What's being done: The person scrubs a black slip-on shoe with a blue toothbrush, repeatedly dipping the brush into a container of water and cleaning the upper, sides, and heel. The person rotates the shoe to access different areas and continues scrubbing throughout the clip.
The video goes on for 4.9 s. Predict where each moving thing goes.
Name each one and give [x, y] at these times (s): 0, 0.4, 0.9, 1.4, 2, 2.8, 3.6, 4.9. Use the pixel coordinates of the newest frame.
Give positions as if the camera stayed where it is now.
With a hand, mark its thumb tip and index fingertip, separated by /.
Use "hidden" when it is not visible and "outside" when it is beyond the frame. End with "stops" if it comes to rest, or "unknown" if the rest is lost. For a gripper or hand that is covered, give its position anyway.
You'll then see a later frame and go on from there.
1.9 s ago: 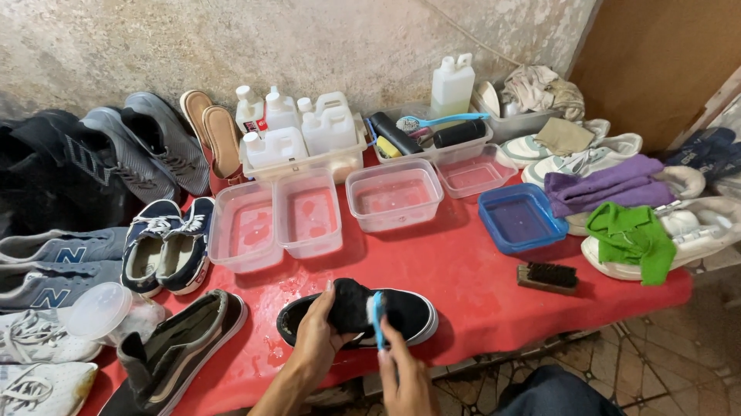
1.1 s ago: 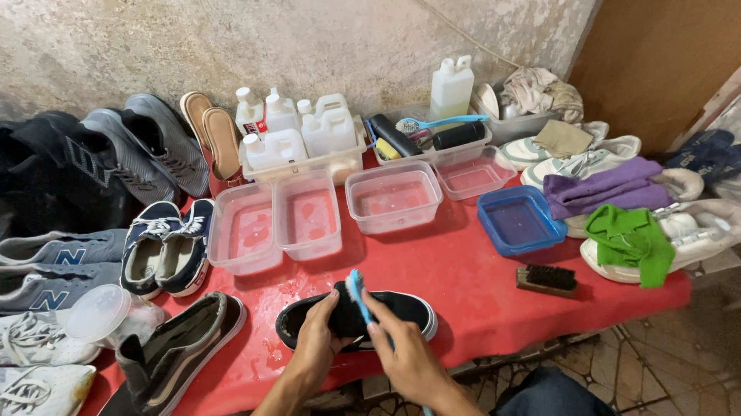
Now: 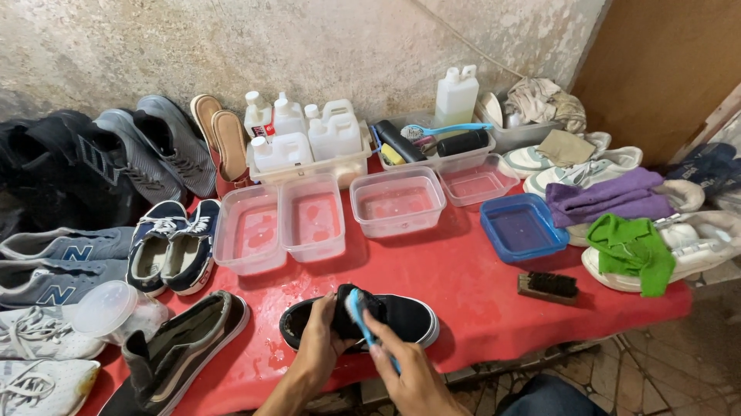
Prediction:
blue long-handled brush: [369, 334] [364, 336] [370, 319] [367, 314] [369, 323] [372, 374] [420, 204] [419, 209]
black sneaker with white sole: [359, 321] [360, 322] [360, 322] [360, 323] [362, 322] [358, 325] [343, 331] [343, 332]
right hand: [375, 349]/[364, 312] [370, 349]/[358, 315] [377, 335]/[366, 297] [373, 327]/[359, 290] [377, 339]/[361, 303] [383, 393]/[369, 349] [437, 202]/[434, 203] [430, 218]/[421, 205]

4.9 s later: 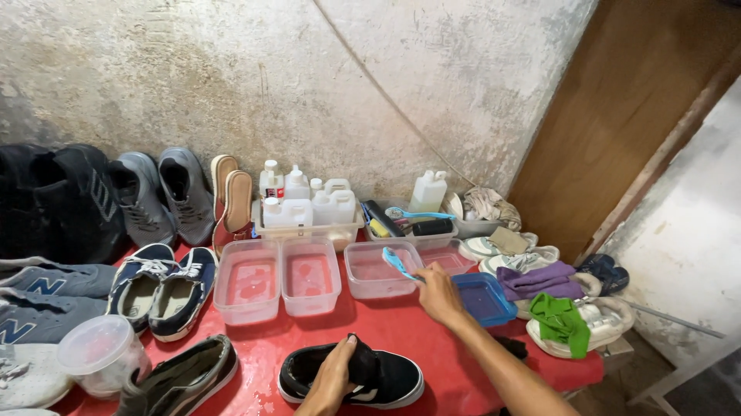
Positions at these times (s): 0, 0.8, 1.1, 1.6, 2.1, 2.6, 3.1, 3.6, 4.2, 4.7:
blue long-handled brush: [409, 274] [430, 325] [418, 277] [387, 254] [396, 267] [322, 271] [317, 285] [372, 359] [380, 364] [380, 376]
left hand: [353, 338]/[363, 337] [345, 339]/[360, 340] [347, 340]/[354, 336] [342, 343]/[353, 337] [348, 343]/[360, 348] [356, 382]/[353, 362] [348, 346]/[349, 340] [339, 345]/[351, 353] [341, 349]/[354, 343] [339, 348]/[344, 340]
right hand: [418, 282]/[411, 271] [443, 336]/[435, 329] [430, 276]/[426, 282] [403, 253]/[399, 263] [410, 271]/[401, 268] [344, 272]/[335, 273] [326, 284]/[328, 287] [389, 389]/[379, 361] [396, 392]/[384, 365] [394, 401]/[384, 376]

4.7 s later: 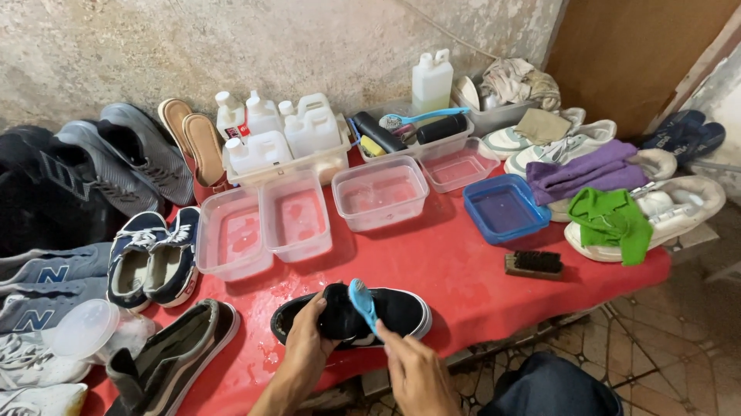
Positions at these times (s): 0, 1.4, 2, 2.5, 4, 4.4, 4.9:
blue long-handled brush: [373, 322] [299, 217] [390, 333] [388, 327] [374, 325] [353, 345] [309, 219]
black sneaker with white sole: [351, 317] [338, 328] [352, 322] [354, 317] [355, 317] [355, 319] [351, 325]
left hand: [320, 301]/[332, 288] [319, 304]/[337, 284] [330, 300]/[340, 287] [329, 298]/[341, 291] [318, 298]/[343, 291] [316, 299]/[342, 293] [330, 303]/[346, 304]
right hand: [390, 348]/[377, 321] [316, 219]/[313, 221] [407, 357]/[394, 335] [404, 352]/[391, 332] [388, 349]/[376, 328] [376, 376]/[358, 347] [339, 221]/[325, 219]

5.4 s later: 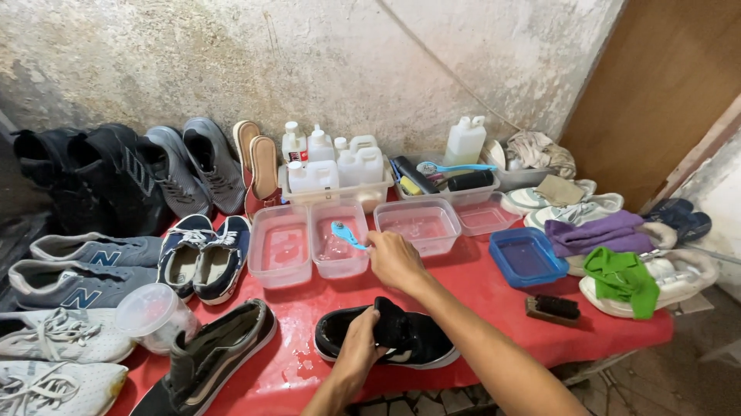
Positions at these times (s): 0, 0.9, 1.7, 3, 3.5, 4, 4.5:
blue long-handled brush: [358, 244] hidden [414, 341] [360, 244] [349, 238] [363, 248] [409, 307]
left hand: [375, 312]/[391, 318] [369, 299]/[388, 305] [379, 309]/[390, 307] [376, 304]/[387, 309] [383, 306]/[392, 314] [390, 311]/[401, 306] [385, 307]/[390, 296]

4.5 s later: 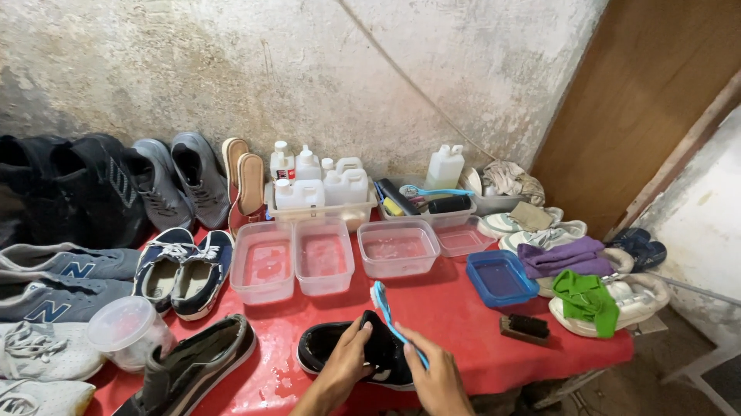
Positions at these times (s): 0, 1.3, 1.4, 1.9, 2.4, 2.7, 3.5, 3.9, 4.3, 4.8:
blue long-handled brush: [390, 324] [397, 357] [385, 365] [394, 365] [398, 368] [421, 345] [331, 259] [347, 257] [382, 286] [400, 365]
right hand: [407, 345]/[395, 324] [407, 392]/[396, 367] [407, 393]/[395, 366] [411, 397]/[398, 374] [410, 405]/[399, 381] [430, 372]/[426, 359] [363, 260]/[342, 256] [371, 264]/[359, 255] [403, 309]/[396, 287] [424, 403]/[410, 379]

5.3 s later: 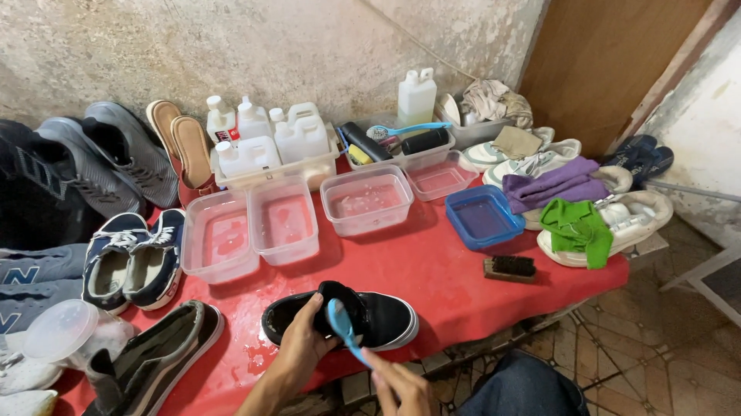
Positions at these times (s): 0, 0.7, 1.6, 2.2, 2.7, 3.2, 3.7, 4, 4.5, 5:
blue long-handled brush: [351, 342] [352, 359] [302, 239] [284, 219] [333, 273] [361, 351] [341, 356] [350, 353] [371, 348] [371, 332]
black sneaker with white sole: [340, 319] [341, 322] [332, 324] [328, 331] [335, 325] stops
left hand: [321, 294]/[340, 296] [323, 299]/[334, 294] [319, 299]/[335, 293] [325, 300]/[342, 300] [320, 299]/[327, 286] [322, 299]/[323, 287] [322, 299]/[334, 295] stops
right hand: [378, 374]/[362, 348] [384, 383]/[372, 355] [332, 254]/[327, 243] [305, 224]/[301, 217] [366, 295]/[354, 274] [394, 384]/[381, 358] [381, 387]/[366, 359] [385, 391]/[375, 364] [393, 387]/[382, 358] [384, 374]/[375, 345]

